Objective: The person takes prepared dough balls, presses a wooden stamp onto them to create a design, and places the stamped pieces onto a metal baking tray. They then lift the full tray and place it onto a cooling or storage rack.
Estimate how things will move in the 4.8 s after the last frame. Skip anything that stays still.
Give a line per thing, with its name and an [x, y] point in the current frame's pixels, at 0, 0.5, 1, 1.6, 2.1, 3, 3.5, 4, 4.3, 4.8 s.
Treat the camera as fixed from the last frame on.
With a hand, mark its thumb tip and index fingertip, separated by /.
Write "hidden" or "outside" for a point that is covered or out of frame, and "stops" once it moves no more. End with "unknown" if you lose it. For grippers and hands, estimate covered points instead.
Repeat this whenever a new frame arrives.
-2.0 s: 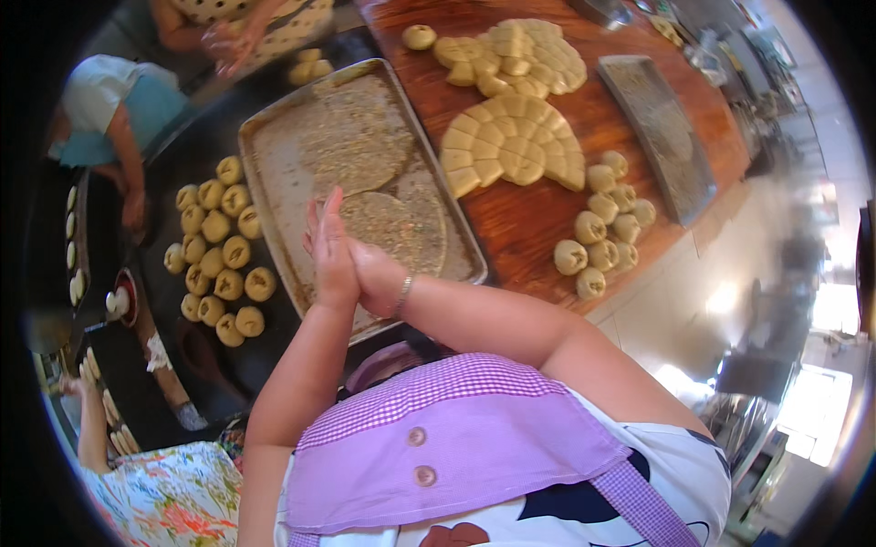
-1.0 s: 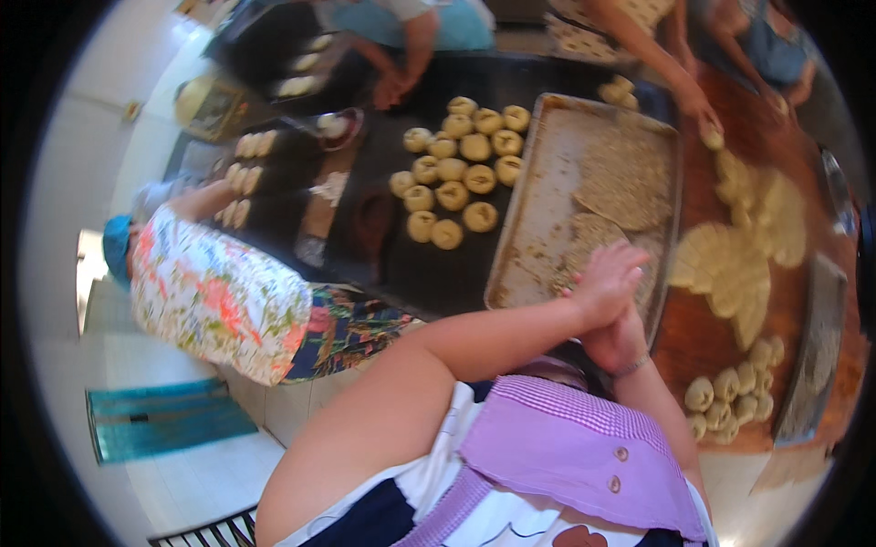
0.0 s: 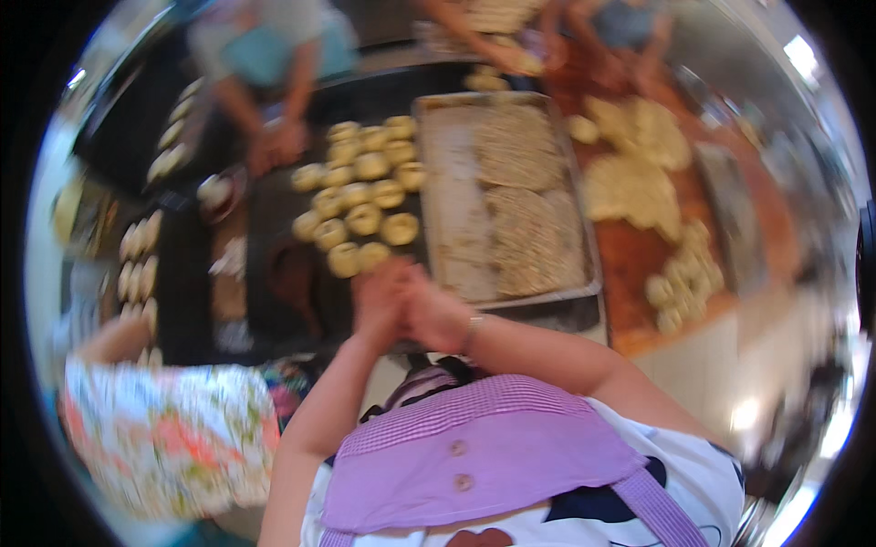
filled dough ball: [660, 290] [660, 290] [662, 295] [523, 289] [455, 295] [363, 301] stops
filled dough ball: [669, 319] [669, 319] [667, 316] [601, 305] [401, 260] [415, 264] stops
filled dough ball: [670, 274] [670, 274] [670, 274] [670, 274] [670, 274] [670, 274] [668, 269] [405, 313] [322, 339] [310, 353]
filled dough ball: [681, 307] [681, 307] [681, 307] [681, 307] [681, 307] [681, 307] [682, 325] [588, 280] [407, 301] [295, 206]
left hand: [412, 290]/[408, 266] [448, 339]/[453, 309] [640, 313]/[656, 282] [535, 309]/[522, 280] [364, 288]/[360, 279] [641, 289]/[662, 260] [669, 275]/[671, 258] [383, 304]/[397, 289] [298, 329]/[307, 324] [288, 348]/[298, 330]
right hand: [407, 270]/[375, 286] [618, 319]/[641, 321] [638, 326]/[666, 319] [588, 319]/[601, 297] [406, 276]/[405, 252] [672, 321]/[697, 308] [674, 320]/[689, 317] [580, 294]/[597, 266] [408, 319]/[397, 282] [294, 216]/[283, 196]

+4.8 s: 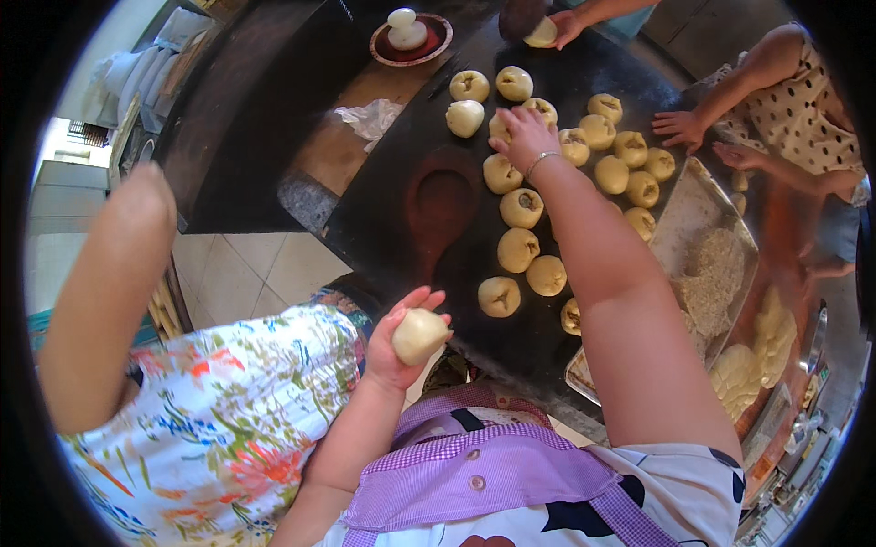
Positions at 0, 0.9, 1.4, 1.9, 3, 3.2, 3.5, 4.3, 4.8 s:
dark wooden mold with handle: [441, 208] [432, 202] [524, 305] [611, 316] [561, 272] [552, 266] [525, 306] [518, 350] [435, 271]
filled dough ball: [420, 335] [389, 392] [397, 394] [439, 375] [416, 404] [436, 408] [403, 367] [447, 211] [411, 254]
filled dough ball: [504, 130] [514, 149] stops
left hand: [396, 314]/[420, 294] [366, 378]/[378, 368] [367, 375]/[387, 378] [417, 354]/[447, 351] [392, 389]/[410, 392] [412, 388]/[433, 395] [381, 347]/[398, 351] [456, 195]/[454, 194] [416, 227]/[426, 233]
right hand: [496, 141]/[501, 107] [429, 279]/[452, 252] [525, 382]/[533, 366] [572, 380]/[577, 374] [546, 361]/[555, 341] [540, 362]/[551, 338] [530, 376]/[538, 350] [483, 406]/[499, 387] [407, 333]/[418, 328]

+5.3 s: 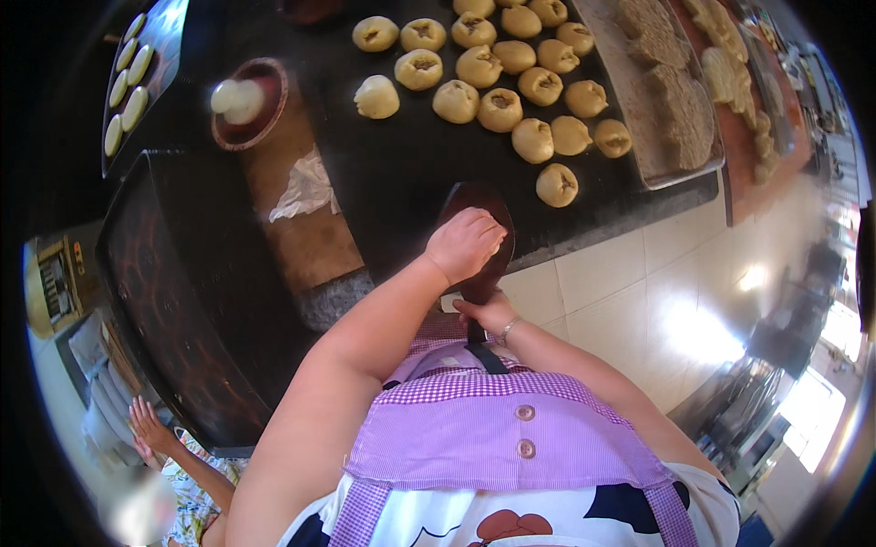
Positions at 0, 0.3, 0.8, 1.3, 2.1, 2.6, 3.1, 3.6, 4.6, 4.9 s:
dark wooden mold with handle: [478, 230] [453, 227] [459, 256] [433, 226] [453, 222] [451, 222] [468, 232] [471, 202] [457, 208] [505, 190]
filled dough ball: [486, 245] [484, 247] [480, 250] [450, 230] [461, 229] [467, 231] [473, 234] [466, 208] [430, 261] [160, 263]
left hand: [495, 240]/[505, 226] [505, 244]/[518, 209] [513, 215]/[513, 177] [515, 279]/[528, 238] [481, 289]/[498, 242] unknown
right hand: [455, 303]/[462, 308] [447, 304]/[452, 306] [450, 311]/[458, 319] [460, 304]/[461, 301] [465, 304]/[472, 307] [465, 305]/[475, 309] [469, 301]/[474, 300] [521, 251]/[541, 224] [517, 253]/[529, 220] [532, 256]/[547, 228]

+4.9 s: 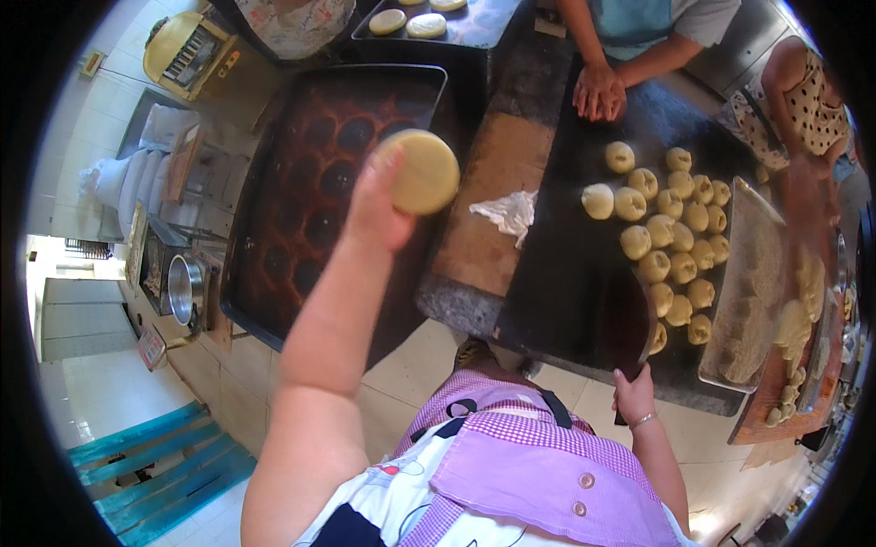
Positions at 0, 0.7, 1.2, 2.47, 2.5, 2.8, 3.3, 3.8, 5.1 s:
dark wooden mold with handle: [626, 323] [619, 332] [591, 359] [564, 311] [562, 313] [566, 335] [569, 309] [572, 322] [609, 315]
filled dough ball: [416, 172] [411, 95] stops
filled dough ball: [598, 201] [598, 201] [601, 223] [581, 313] [581, 315] [592, 337] [584, 319] [588, 335] [563, 330]
left hand: [400, 151]/[410, 144] [523, 141]/[528, 105] [599, 245]/[608, 208] [607, 353]/[624, 324] [607, 352]/[624, 324] [613, 324]/[627, 301] [603, 360]/[624, 338] [586, 352]/[607, 323] [547, 296]/[571, 307]
right hand: [614, 373]/[630, 364] [597, 382]/[608, 379] [573, 408]/[579, 406] [552, 360]/[540, 371] [551, 361]/[540, 373] [555, 361]/[540, 384] [554, 360]/[543, 382] [554, 364]/[549, 378] [618, 370]/[635, 355]

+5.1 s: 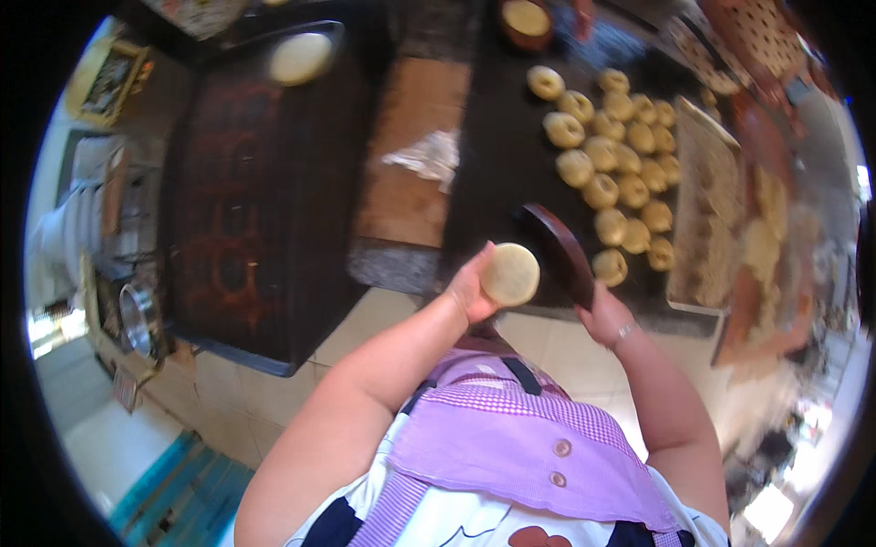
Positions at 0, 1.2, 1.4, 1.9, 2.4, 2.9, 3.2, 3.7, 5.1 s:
dark wooden mold with handle: [558, 252] [558, 281] [550, 318] [542, 315] [538, 289] [520, 268] [515, 270] [520, 285] [532, 262]
filled dough ball: [509, 273] [248, 70] stops
filled dough ball: [575, 167] [575, 167] [575, 167] [561, 185] [519, 234] [527, 252] [532, 263] [539, 281] [542, 264]
left hand: [484, 240]/[514, 248] [529, 178]/[527, 123] [561, 186]/[568, 131] [555, 208]/[563, 170] [524, 234]/[524, 227] [548, 285]/[563, 277] [560, 289]/[574, 261] [568, 260]/[574, 236] [536, 304]/[554, 260]
right hand: [578, 309]/[594, 290] [549, 332]/[564, 325] [547, 366]/[562, 359] [541, 365]/[554, 354] [522, 335]/[524, 346] [503, 318]/[502, 329] [500, 320]/[502, 335] [502, 315]/[504, 332] [531, 320]/[530, 322]

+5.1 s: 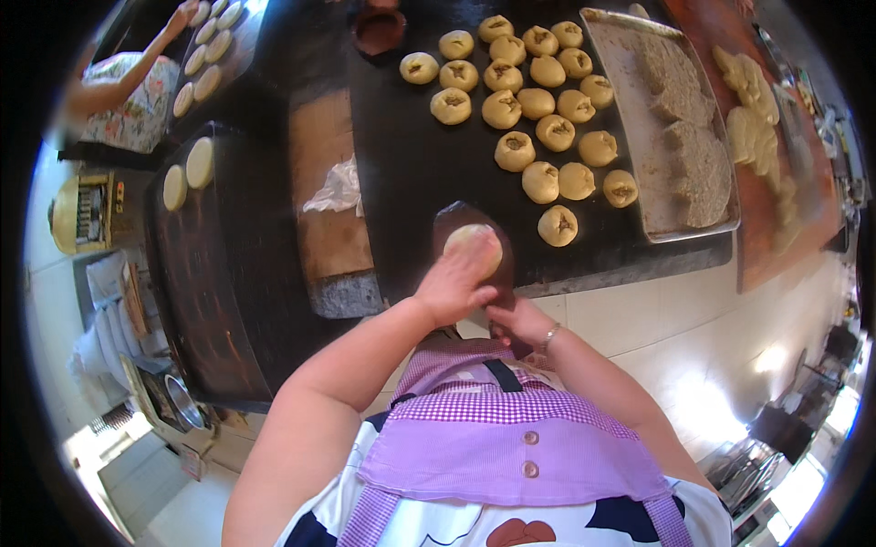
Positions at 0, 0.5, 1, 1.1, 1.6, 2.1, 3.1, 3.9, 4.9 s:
dark wooden mold with handle: [472, 249] [478, 225] [479, 229] [492, 226] [532, 226] [515, 245] [516, 268] [482, 247] [481, 269]
filled dough ball: [474, 250] [475, 235] [455, 264] [432, 271] [158, 222] [155, 202] stops
filled dough ball: [515, 150] [515, 150] [515, 150] [515, 150] [515, 150] [515, 150] [427, 247] hidden [491, 259]
left hand: [483, 292]/[485, 241] [413, 267]/[445, 271] [415, 245]/[455, 236] [387, 250]/[424, 242] [152, 221]/[154, 218] [157, 186]/[143, 188] [440, 260]/[439, 222] [504, 257]/[520, 239] [508, 223]/[509, 193]
right hand: [487, 309]/[493, 310] [530, 269]/[543, 250] [531, 272]/[542, 251] [532, 274]/[545, 248] [556, 284]/[568, 264] [526, 302]/[551, 285] [519, 322]/[522, 323] [478, 297]/[477, 318] [475, 302]/[480, 327]

